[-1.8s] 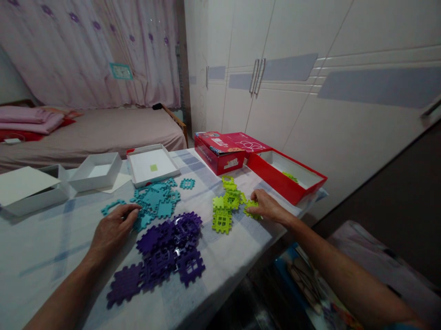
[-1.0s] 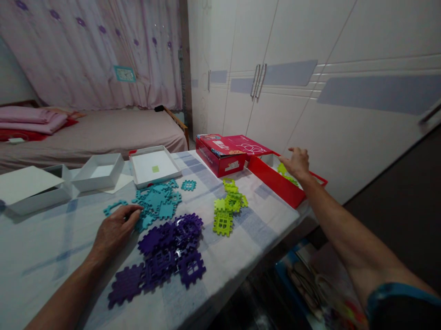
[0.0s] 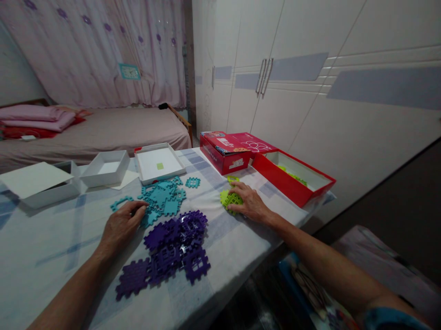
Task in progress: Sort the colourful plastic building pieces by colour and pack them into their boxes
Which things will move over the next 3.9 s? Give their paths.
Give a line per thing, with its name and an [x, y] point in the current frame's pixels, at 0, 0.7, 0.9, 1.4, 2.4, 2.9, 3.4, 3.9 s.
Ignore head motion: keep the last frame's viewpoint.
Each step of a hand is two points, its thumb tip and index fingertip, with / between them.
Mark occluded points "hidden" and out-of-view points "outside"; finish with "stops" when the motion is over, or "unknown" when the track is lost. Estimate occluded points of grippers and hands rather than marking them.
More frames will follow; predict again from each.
large bunch of lime green pieces: [232, 200] [254, 176] [281, 155] [293, 176] [293, 176] [293, 176] hidden hidden
small bunch of lime green pieces: [234, 182] [234, 182] [234, 182] [234, 182] [240, 174] [242, 170] hidden hidden
right hand: [228, 207]/[228, 195] [256, 176]/[259, 172] [280, 154]/[287, 151] [260, 172]/[260, 167] unknown

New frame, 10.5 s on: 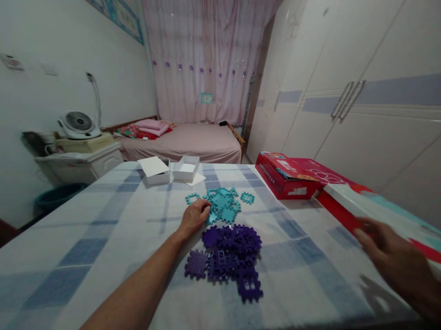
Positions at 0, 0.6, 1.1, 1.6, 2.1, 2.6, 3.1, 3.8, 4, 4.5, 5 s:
small white open box: [186, 168] [185, 167] [210, 165] [335, 229] [331, 227] stops
bunch of purple pieces: hidden hidden hidden hidden hidden hidden [241, 233] [249, 240] [264, 235] [330, 214] [325, 221]

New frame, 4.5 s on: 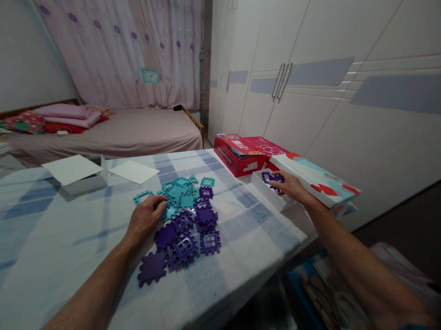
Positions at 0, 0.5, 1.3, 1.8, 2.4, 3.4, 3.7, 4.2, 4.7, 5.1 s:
bunch of purple pieces: [205, 215] [205, 215] [223, 200] [250, 194] [276, 188] [276, 188] [276, 188] [276, 188] [276, 188] hidden
bunch of purple pieces: hidden hidden [204, 201] [204, 201] [204, 201] [207, 204] [207, 206] [186, 220] [181, 218] [255, 175]
right hand: [269, 181]/[272, 173] [225, 222]/[222, 196] [221, 208]/[216, 194] unknown

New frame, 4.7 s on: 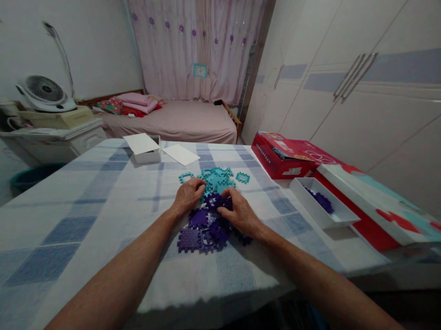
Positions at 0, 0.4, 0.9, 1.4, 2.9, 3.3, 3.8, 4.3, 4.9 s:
bunch of purple pieces: [219, 204] [304, 181] [324, 199] [323, 203] stops
bunch of purple pieces: [215, 235] [215, 235] [215, 235] [215, 235] [214, 232] [209, 234] [220, 237] [225, 235] [235, 223]
right hand: [221, 208]/[220, 198] [300, 181]/[302, 175] [323, 199]/[319, 190] [328, 199]/[324, 201] [212, 249]/[209, 220] [203, 253]/[208, 220] [213, 249]/[216, 230] [214, 250]/[219, 223] [231, 233]/[226, 216]

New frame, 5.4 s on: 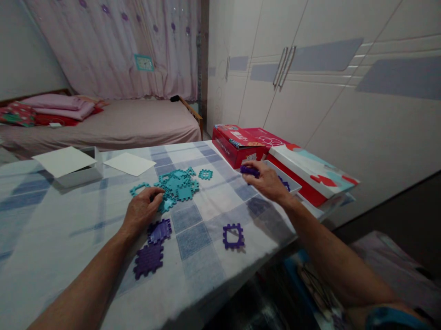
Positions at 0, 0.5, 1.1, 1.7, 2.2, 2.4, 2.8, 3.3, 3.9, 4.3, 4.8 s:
bunch of purple pieces: [250, 171] [272, 170] [268, 178] hidden hidden hidden hidden hidden hidden hidden hidden
small bunch of purple pieces: [153, 248] [153, 248] [153, 248] [159, 230] [160, 234] [150, 264] [153, 255] [280, 173] [274, 175] [277, 180] [277, 180]
right hand: [245, 176]/[242, 167] [271, 166]/[269, 163] [237, 243]/[228, 228] [163, 236]/[163, 222] [164, 233]/[166, 235] [158, 255]/[156, 254] [168, 247]/[157, 241] [278, 171]/[273, 166] [276, 175]/[273, 170] [288, 177]/[283, 176] [229, 198]/[226, 199]

